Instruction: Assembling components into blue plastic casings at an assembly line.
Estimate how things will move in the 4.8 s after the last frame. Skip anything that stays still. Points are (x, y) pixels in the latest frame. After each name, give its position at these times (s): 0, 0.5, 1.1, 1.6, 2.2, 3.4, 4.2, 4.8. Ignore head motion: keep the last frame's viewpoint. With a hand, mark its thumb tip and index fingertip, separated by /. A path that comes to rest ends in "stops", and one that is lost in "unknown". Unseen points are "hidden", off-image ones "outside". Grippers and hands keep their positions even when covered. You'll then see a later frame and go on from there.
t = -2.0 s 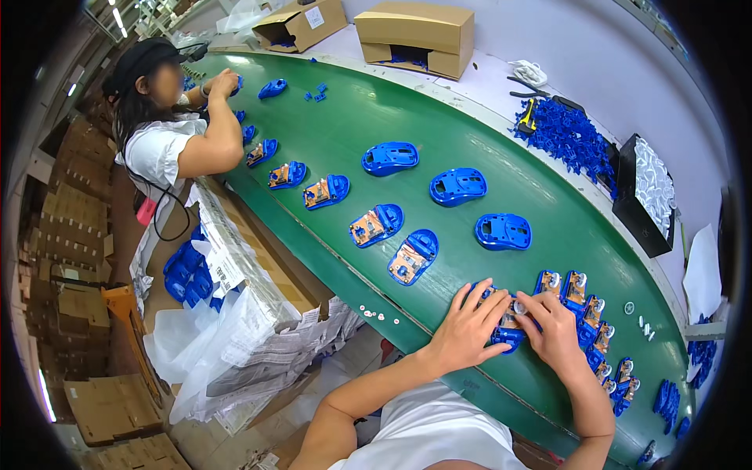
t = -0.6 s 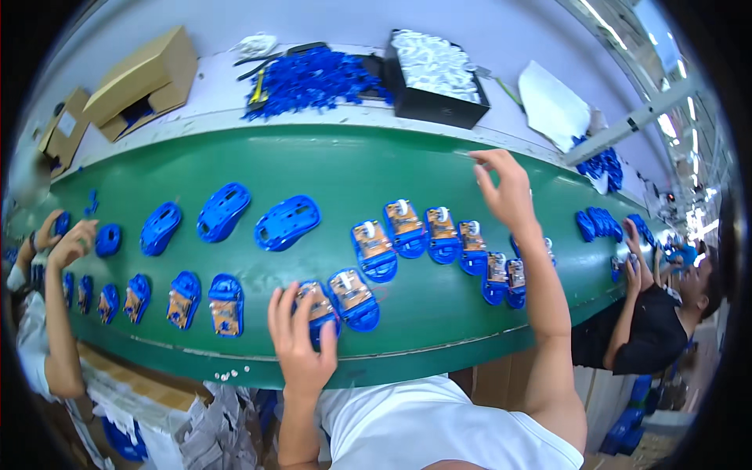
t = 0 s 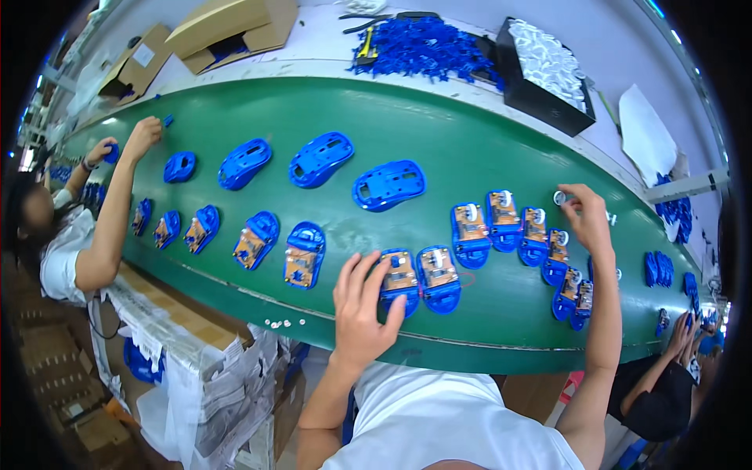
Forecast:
white scroll wheel: (560, 197) (539, 197) (423, 264) (397, 264) stops
white scroll wheel: hidden hidden hidden hidden hidden hidden (373, 287) (359, 254)
right hand: (562, 210)/(556, 191) (545, 196)/(543, 182) (437, 273)/(423, 254) (405, 274)/(398, 251) (425, 249)/(411, 213) (359, 341)/(367, 340) (383, 305)/(373, 280) (369, 261)/(351, 245)

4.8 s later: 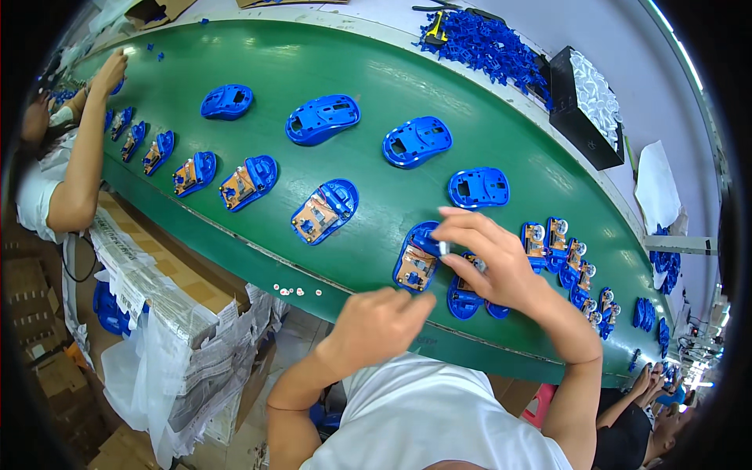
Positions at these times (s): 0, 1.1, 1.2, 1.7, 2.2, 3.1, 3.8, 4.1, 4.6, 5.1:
blue mouse base with circuit board: (419, 256) (390, 218) (391, 218) (391, 217) (382, 226) stops
blue mouse base with circuit board: (324, 211) (324, 211) (324, 211) (324, 211) (324, 211) (341, 197) (339, 211) (328, 209) (330, 208) (340, 214)
white scroll wheel: (444, 247) (401, 196) stops
white scroll wheel: hidden hidden hidden hidden (414, 291) (436, 230) (327, 196) (326, 195) (329, 197) (342, 206)
left hand: (414, 307)/(437, 279) (374, 262)/(389, 225) (376, 263)/(391, 225) (385, 262)/(391, 224) (402, 279)/(405, 239) (358, 221)/(352, 188) (361, 248)/(364, 243) (355, 242)/(351, 232) (342, 227)/(317, 202) (349, 228)/(327, 204)
right hand: (447, 255)/(439, 236) (407, 205)/(404, 186) (405, 204)/(403, 186) (417, 193)/(406, 174) (411, 293)/(396, 267) (434, 248)/(427, 218) (336, 205)/(325, 185) (336, 207)/(325, 186) (334, 200)/(327, 183) (350, 208)/(335, 190)

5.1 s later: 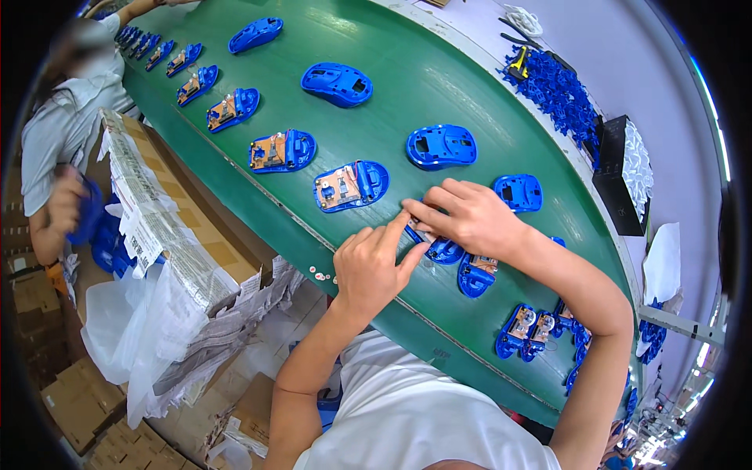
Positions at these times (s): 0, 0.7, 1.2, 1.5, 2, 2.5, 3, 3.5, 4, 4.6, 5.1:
blue mouse base with circuit board: (434, 239) (473, 273) stops
blue mouse base with circuit board: (351, 186) (351, 186) (351, 186) (366, 202) (379, 208) (394, 223) (398, 226) (408, 228) (412, 231) (417, 237) (422, 241)
white scroll wheel: (417, 220) (463, 254) stops
white scroll wheel: hidden (429, 279) (433, 256) (450, 267) (451, 237) (392, 196) (396, 202) (412, 204) (412, 204) (413, 207) (417, 210)
left hand: (416, 241)/(405, 214) (424, 273)/(441, 229) (424, 257)/(441, 234) (369, 229)/(378, 200) (370, 223)/(390, 202) (379, 239)/(404, 224) (387, 244)/(412, 230) (393, 247)/(418, 232) (383, 242)/(401, 201) (386, 247)/(405, 208) (414, 248)/(404, 209)
right hand: (424, 224)/(415, 204) (425, 295)/(422, 267) (430, 278)/(430, 251) (448, 287)/(450, 262) (447, 254)/(453, 230) (389, 205)/(394, 186) (401, 206)/(398, 190) (414, 211)/(413, 194) (418, 210)/(419, 196) (420, 218)/(421, 205) (421, 218)/(427, 203)

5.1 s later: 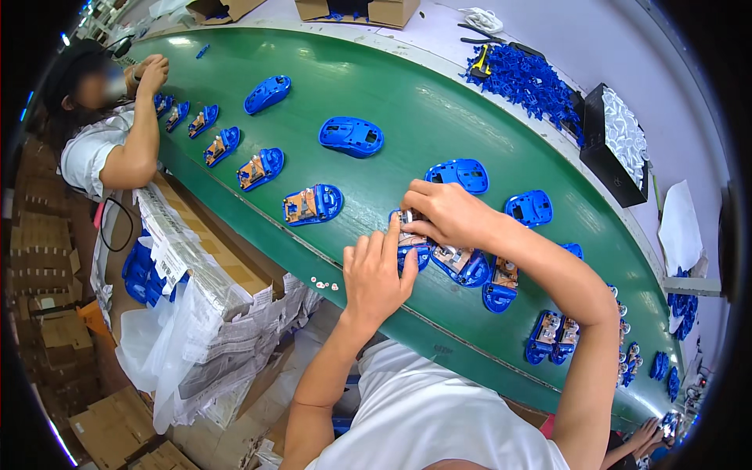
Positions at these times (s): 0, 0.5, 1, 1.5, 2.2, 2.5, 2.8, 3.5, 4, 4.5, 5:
blue mouse base with circuit board: (410, 242) (414, 247) (433, 255) (433, 255) (433, 255) (433, 255) (433, 255) (440, 259) (440, 263) (443, 265) (475, 278)
blue mouse base with circuit board: (313, 204) (313, 204) (313, 204) (313, 204) (313, 204) (313, 204) (313, 204) (313, 204) (313, 204) (313, 204) (363, 232)
white scroll wheel: (407, 217) (421, 316) hidden hidden hidden hidden hidden hidden hidden hidden hidden
white scroll wheel: hidden hidden hidden hidden hidden hidden (489, 316) (436, 240) (438, 242) (439, 242) (495, 257)
left hand: (409, 252)/(394, 218) (413, 256)/(399, 223) (385, 256)/(388, 235) (395, 259)/(402, 239) (490, 337)/(507, 288) (482, 340)/(497, 298) (382, 258)/(385, 237) (437, 273)/(431, 240) (436, 275)/(433, 246) (433, 279)/(434, 253) (348, 257)/(344, 233)
right hand: (411, 224)/(414, 210) (445, 215)/(449, 208) (466, 367)/(468, 356) (603, 293)/(610, 281) (481, 342)/(483, 328) (485, 354)/(488, 338) (475, 324)/(480, 302) (458, 253)/(446, 240) (449, 252)/(446, 234) (448, 251)/(442, 236) (617, 132)/(621, 128)

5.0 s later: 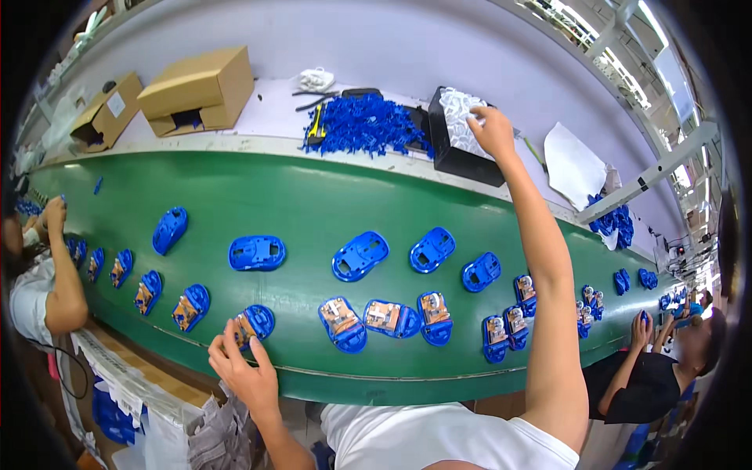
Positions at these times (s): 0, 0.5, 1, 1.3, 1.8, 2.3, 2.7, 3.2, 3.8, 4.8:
blue mouse base with circuit board: (250, 325) (296, 313) (309, 315) (310, 319) (313, 318) (325, 327) stops
blue mouse base with circuit board: (190, 307) (190, 307) (190, 307) (190, 307) (190, 307) (200, 308) (244, 309) (273, 315) (275, 318) (278, 320)
white scroll wheel: hidden (470, 126) (301, 295) (304, 305) (302, 302) (312, 302) stops
white scroll wheel: hidden hidden hidden hidden hidden hidden hidden hidden (468, 127) (298, 312)
left hand: (257, 348)/(244, 329) (293, 337)/(283, 315) (312, 336)/(303, 311) (314, 338)/(305, 312) (316, 341)/(309, 313) (233, 336)/(207, 311) (262, 335)/(246, 305) (268, 342)/(260, 317) (335, 371)/(341, 355) (278, 339)/(261, 317)
right hand: (464, 121)/(467, 115) (457, 131)/(463, 121) (315, 297)/(303, 284) (315, 308)/(305, 294) (317, 307)/(304, 294) (375, 192)/(368, 180) (455, 131)/(460, 130) (468, 134)/(472, 133) (464, 126)/(463, 123) (311, 318)/(299, 313)

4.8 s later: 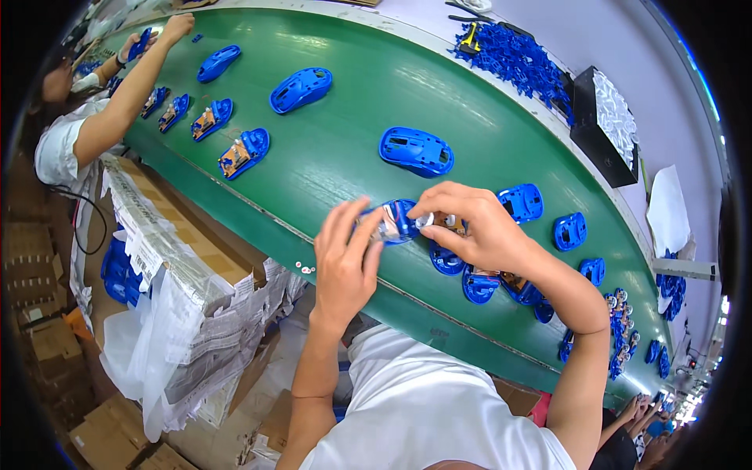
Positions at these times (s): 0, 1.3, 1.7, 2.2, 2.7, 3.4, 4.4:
blue mouse base with circuit board: (389, 222) (401, 222) (401, 229) (400, 233) (398, 231) (402, 236) (465, 269)
blue mouse top shell: (416, 152) (416, 152) (416, 152) (416, 152) (416, 152) (416, 152) (473, 190)
white scroll wheel: (424, 220) (395, 210) (389, 216) (383, 215) (380, 209) (371, 214) hidden
left hand: (379, 244)/(374, 210) (381, 223)/(376, 196) (375, 222)/(374, 194) (371, 221)/(369, 187) (374, 243)/(372, 215) (377, 256)/(378, 222) (451, 208)/(479, 175)
right hand: (435, 232)/(426, 221) (399, 215)/(383, 201) (395, 217)/(378, 208) (390, 213)/(379, 200) (391, 214)/(384, 198) (387, 222)/(379, 212) (579, 288)/(598, 252)

